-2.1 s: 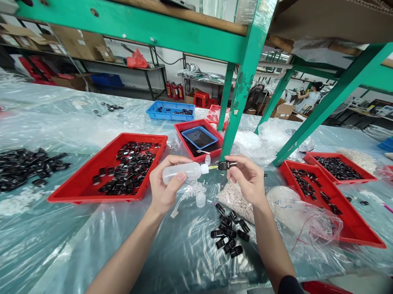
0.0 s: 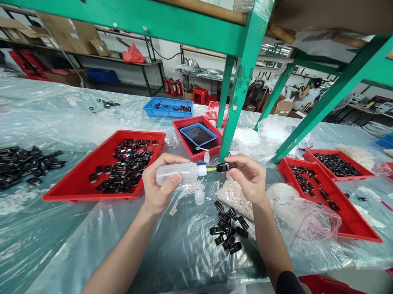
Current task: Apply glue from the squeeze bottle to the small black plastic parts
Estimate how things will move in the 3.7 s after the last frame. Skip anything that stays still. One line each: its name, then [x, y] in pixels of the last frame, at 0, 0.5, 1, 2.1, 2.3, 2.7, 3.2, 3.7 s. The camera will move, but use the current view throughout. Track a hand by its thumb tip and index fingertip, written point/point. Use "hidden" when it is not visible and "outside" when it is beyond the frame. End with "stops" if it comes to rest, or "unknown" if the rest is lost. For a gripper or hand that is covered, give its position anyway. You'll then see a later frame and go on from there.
translucent squeeze glue bottle with yellow nozzle: [179, 173] [178, 173] [178, 173] [181, 171] [181, 171] [181, 171] [182, 168] [184, 187]
small black plastic part: [223, 167] [223, 168] [222, 168] [225, 166] [225, 166] [225, 165] [231, 159] [253, 150]
left hand: [180, 174]/[185, 164] [178, 174]/[184, 164] [179, 174]/[185, 164] [181, 171]/[187, 163] [183, 170]/[187, 163] [183, 170]/[186, 163] [182, 167]/[187, 161] [186, 200]/[190, 185]
right hand: [228, 170]/[224, 161] [228, 170]/[224, 161] [228, 170]/[223, 161] [230, 170]/[226, 161] [230, 170]/[227, 161] [229, 169]/[227, 161] [235, 163]/[233, 155] [249, 155]/[253, 150]

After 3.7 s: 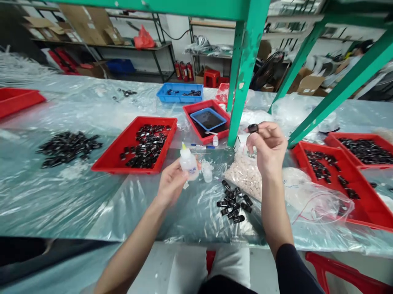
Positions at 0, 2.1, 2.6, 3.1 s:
translucent squeeze glue bottle with yellow nozzle: [189, 163] [200, 211] stops
small black plastic part: [253, 128] hidden hidden [225, 139]
left hand: [190, 174]/[195, 162] [212, 188]/[215, 192] [204, 171]/[208, 170] [203, 143]/[205, 141]

